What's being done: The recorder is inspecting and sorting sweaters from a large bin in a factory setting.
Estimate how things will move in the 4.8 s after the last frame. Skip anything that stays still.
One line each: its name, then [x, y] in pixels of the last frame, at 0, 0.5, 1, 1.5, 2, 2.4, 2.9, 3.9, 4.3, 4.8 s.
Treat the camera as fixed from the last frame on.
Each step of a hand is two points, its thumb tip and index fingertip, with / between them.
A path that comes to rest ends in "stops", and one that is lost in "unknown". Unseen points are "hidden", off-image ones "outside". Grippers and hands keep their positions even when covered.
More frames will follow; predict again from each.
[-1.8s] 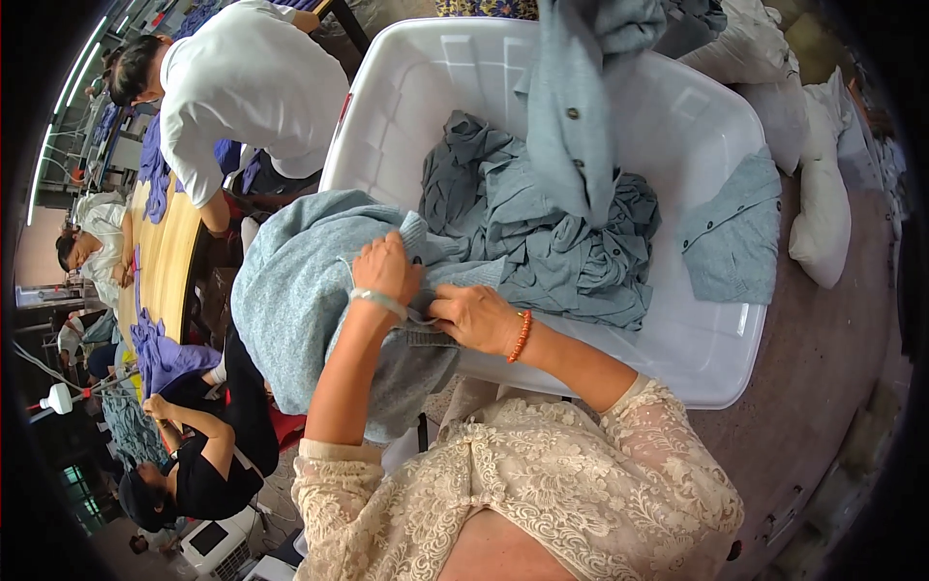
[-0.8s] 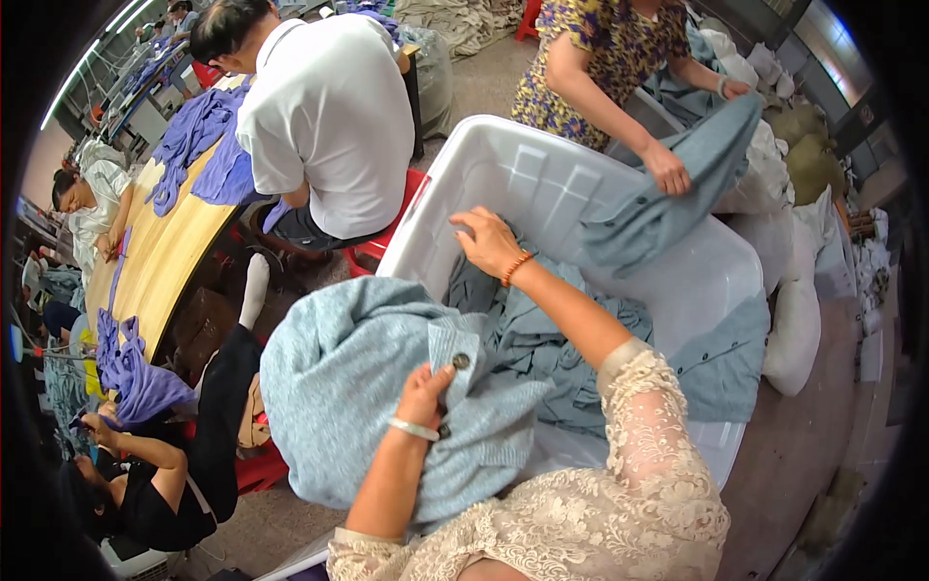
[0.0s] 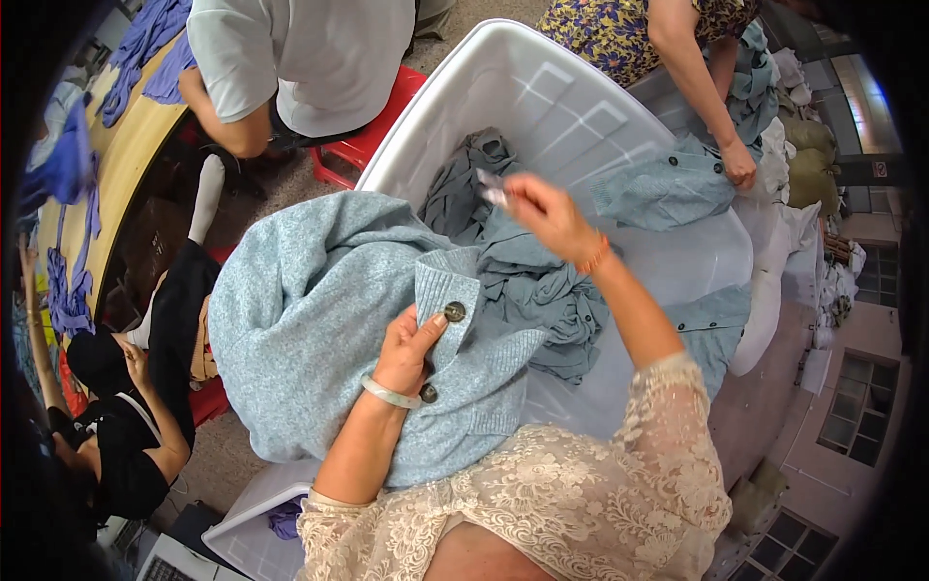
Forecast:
red-handled thread snips: [493, 190] [499, 311] [502, 311] [487, 316] [510, 297] [466, 188] [423, 86] [419, 78] stops
right hand: [508, 207]/[504, 195] [503, 324]/[496, 293] [508, 325]/[501, 293] [494, 327]/[492, 302] [507, 307]/[502, 280] [485, 195]/[479, 191] [424, 101]/[422, 107] [476, 170]/[483, 179] [476, 351]/[455, 328] [498, 345]/[493, 336]

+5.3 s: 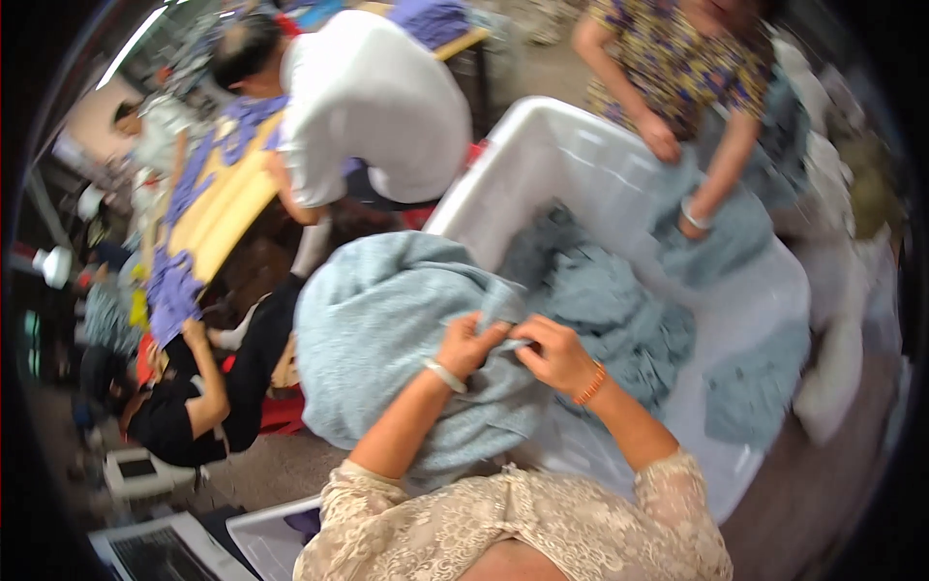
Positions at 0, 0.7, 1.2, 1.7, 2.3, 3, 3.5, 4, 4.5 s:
light blue buttoned cardigan: [409, 346] [380, 357] [411, 356] [544, 348] [488, 456] stops
light blue buttoned cardigan: hidden hidden hidden [649, 371] [624, 377] [629, 434] [455, 532] [503, 532] [613, 467]
left hand: [503, 329]/[504, 332] [522, 349]/[508, 337] [495, 344]/[491, 340] [439, 381]/[429, 340] [356, 397]/[342, 376] [466, 415]/[442, 374] [369, 421]/[385, 382] [236, 464]/[246, 428] [322, 430]/[340, 372]
right hand: [523, 345]/[520, 337] [535, 345]/[532, 327] [534, 341]/[521, 332] [580, 322]/[573, 321] [588, 382]/[608, 391] [661, 462]/[651, 444] [564, 477]/[598, 411] [674, 405]/[682, 390] [837, 432]/[844, 417]

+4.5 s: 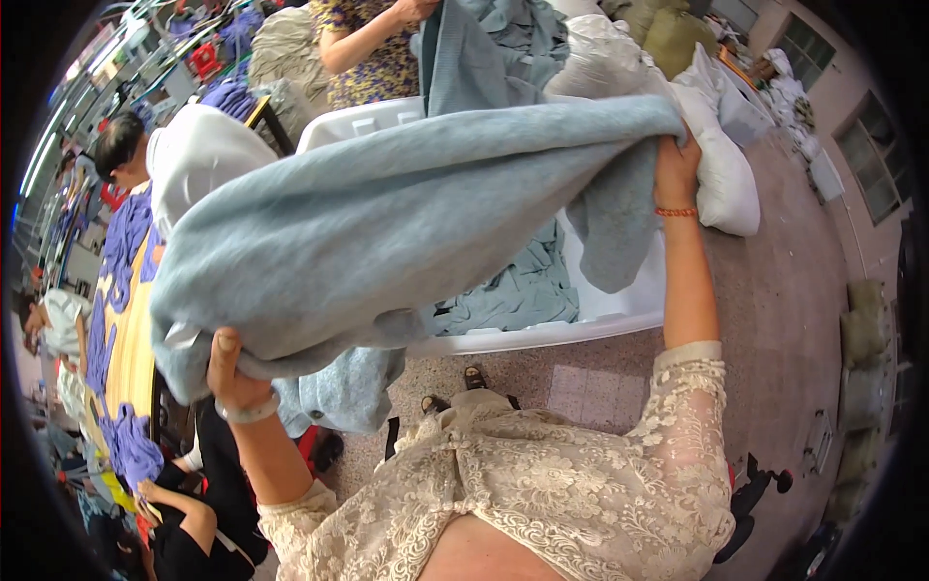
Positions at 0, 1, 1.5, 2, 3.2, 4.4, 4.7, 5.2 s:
light blue buttoned cardigan: [406, 218] [573, 287] [587, 256] [524, 244] [516, 234] [316, 332] [331, 330] [345, 336]
left hand: [220, 330]/[222, 291] [533, 304]/[531, 266] [541, 285]/[541, 250] [393, 188]/[399, 194] [448, 183]/[444, 165] [404, 372]/[392, 360] [334, 461]/[331, 456] [308, 407]/[282, 394]
right hand: [659, 122]/[655, 111] [588, 244]/[591, 207] [594, 277]/[587, 248] [591, 271]/[582, 253] [599, 241]/[607, 229] [418, 309]/[399, 306] [432, 236]/[420, 232] [339, 211]/[327, 205]

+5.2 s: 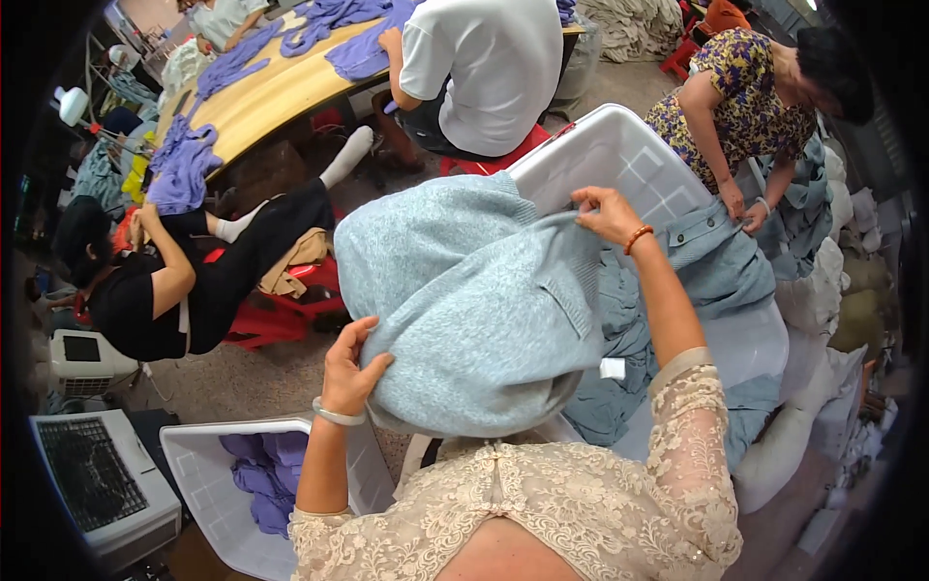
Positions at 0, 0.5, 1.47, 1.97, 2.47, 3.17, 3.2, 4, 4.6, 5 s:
light blue buttoned cardigan: [472, 312] [471, 310] [452, 286] [438, 286] [453, 271] [455, 296] [455, 298] [458, 299] [496, 294] [454, 269]
left hand: [390, 356]/[377, 319] [346, 261]/[357, 268] [357, 266]/[375, 272] [357, 286]/[369, 276] [368, 299]/[373, 269] [388, 315]/[395, 281] [389, 315]/[397, 282] [419, 331]/[435, 303] [411, 337]/[421, 311] [379, 289]/[356, 251]
right hand: [580, 219]/[574, 199] [541, 500]/[625, 558] [485, 372]/[488, 365] [492, 406]/[484, 396] [471, 150]/[480, 143] [428, 236]/[414, 233] [427, 239]/[416, 237] [433, 235]/[407, 227] [487, 212]/[501, 209] [418, 128]/[407, 119]

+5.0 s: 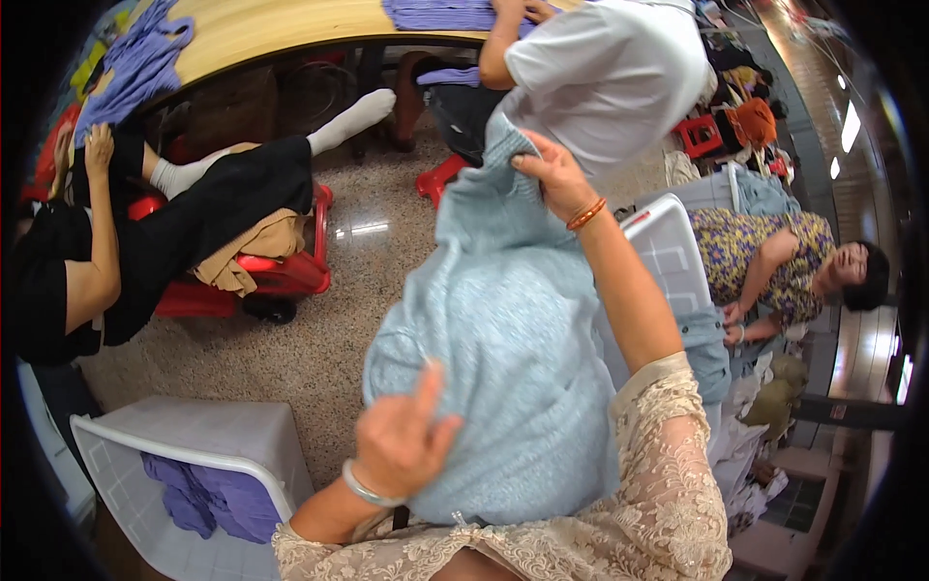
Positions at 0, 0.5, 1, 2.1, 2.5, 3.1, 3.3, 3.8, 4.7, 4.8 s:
light blue buttoned cardigan: [501, 356] [654, 457] [530, 407] [510, 430] [514, 429] [522, 415] [531, 420] [533, 418] [532, 409] [530, 410]
left hand: [453, 416]/[433, 364] [507, 335]/[537, 302] [399, 421]/[448, 401] [440, 487]/[434, 475] [424, 452]/[418, 443] [440, 404]/[434, 406] [461, 441]/[454, 441] [467, 435]/[461, 424] [459, 457]/[475, 445] [454, 455]/[468, 448]
right hand: [517, 161]/[499, 135] [827, 377]/[841, 386] [671, 277]/[669, 264] [543, 417]/[538, 412] [507, 453]/[505, 450] [491, 451]/[490, 448] [488, 453]/[491, 449] [500, 461]/[506, 459] [480, 453]/[481, 439] [485, 451]/[479, 441]

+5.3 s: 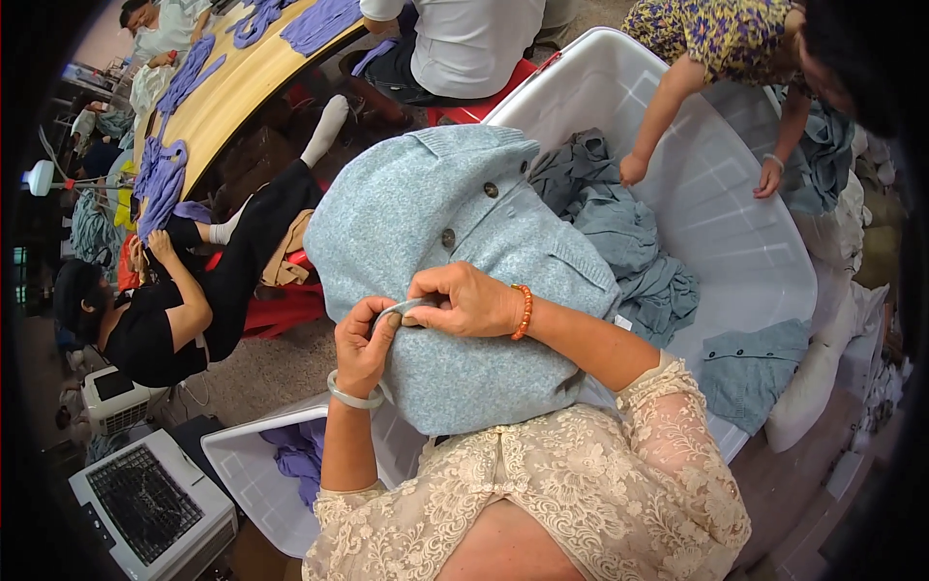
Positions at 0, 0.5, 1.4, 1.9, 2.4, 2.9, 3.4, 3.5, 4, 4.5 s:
light blue buttoned cardigan: [457, 276] [459, 274] [475, 264] [476, 268] [470, 267] [472, 271] [469, 258] [469, 256] [455, 265] [470, 261]
left hand: [394, 315]/[396, 311] [388, 293]/[387, 286] [446, 237]/[445, 235] [442, 252]/[444, 237] [428, 255]/[437, 251] [426, 254]/[435, 250] [476, 200]/[479, 188] [480, 204]/[483, 193] [478, 202]/[471, 202] [485, 209]/[482, 214]
right hand: [411, 323]/[422, 310] [487, 258]/[482, 253] [462, 260]/[462, 239] [464, 253]/[465, 230] [467, 267]/[455, 253] [455, 271]/[451, 259] [505, 230]/[501, 229] [510, 226]/[506, 223] [513, 224]/[509, 227] [504, 234]/[500, 229]

